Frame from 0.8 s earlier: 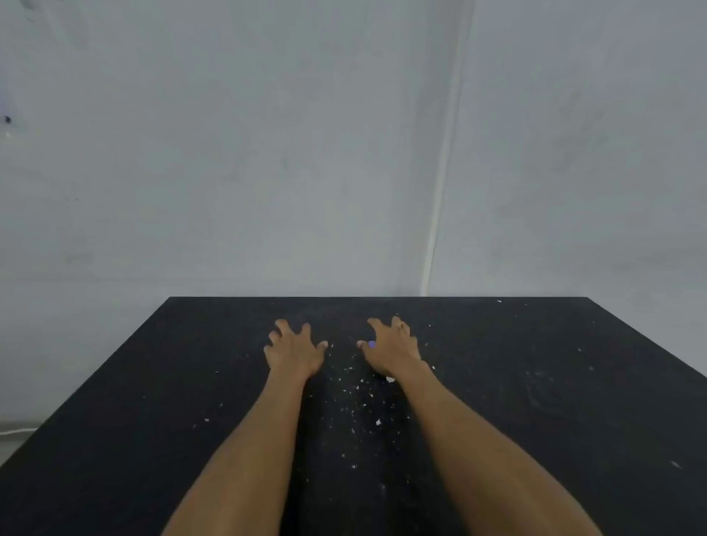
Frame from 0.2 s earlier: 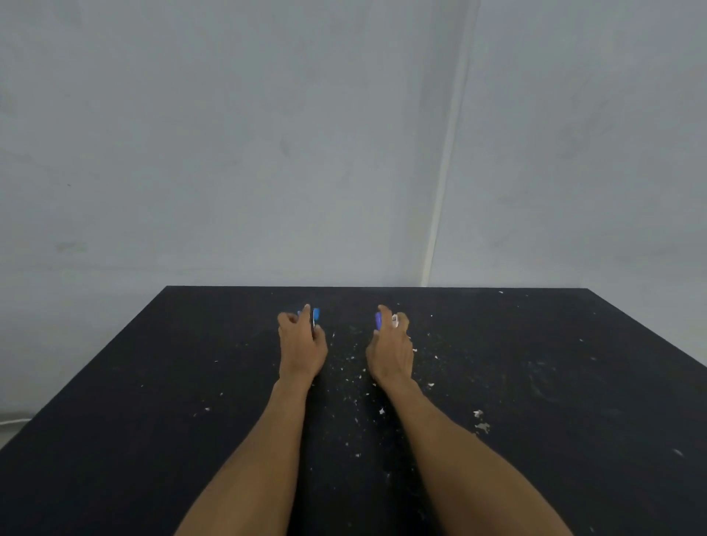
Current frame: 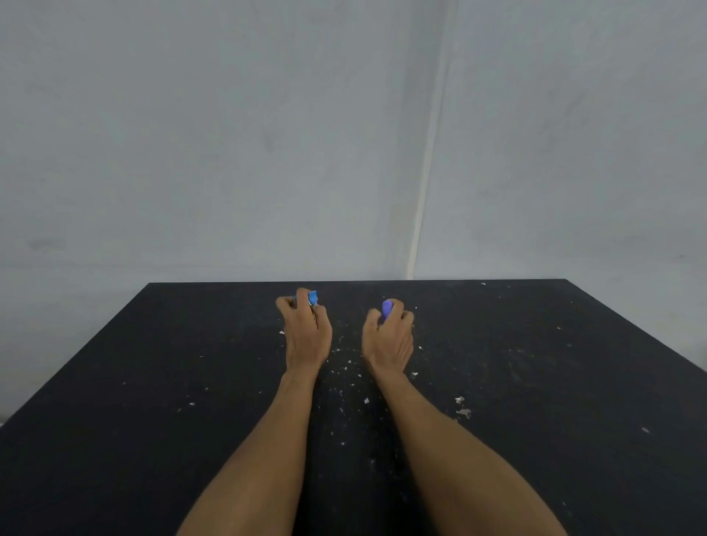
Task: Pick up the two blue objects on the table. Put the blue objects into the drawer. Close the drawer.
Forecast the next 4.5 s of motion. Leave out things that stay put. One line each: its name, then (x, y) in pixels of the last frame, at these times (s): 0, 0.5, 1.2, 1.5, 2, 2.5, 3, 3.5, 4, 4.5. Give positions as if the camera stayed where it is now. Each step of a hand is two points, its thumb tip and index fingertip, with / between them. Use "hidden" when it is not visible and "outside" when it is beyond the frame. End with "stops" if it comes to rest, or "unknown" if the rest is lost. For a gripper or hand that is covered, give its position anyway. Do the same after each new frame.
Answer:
light blue stapler: (313, 303) (421, 321) (705, 430) outside (695, 442) outside outside outside outside outside
purple-blue stapler: (388, 309) (464, 330) (667, 491) outside outside outside outside stops
left hand: (315, 305)/(316, 299) (431, 313)/(417, 326) outside/(664, 411) outside/(672, 426) (699, 434)/(658, 435) outside outside outside outside (646, 480)/(609, 434)
right hand: (377, 309)/(384, 306) (453, 318)/(463, 329) outside outside outside outside outside outside outside outside

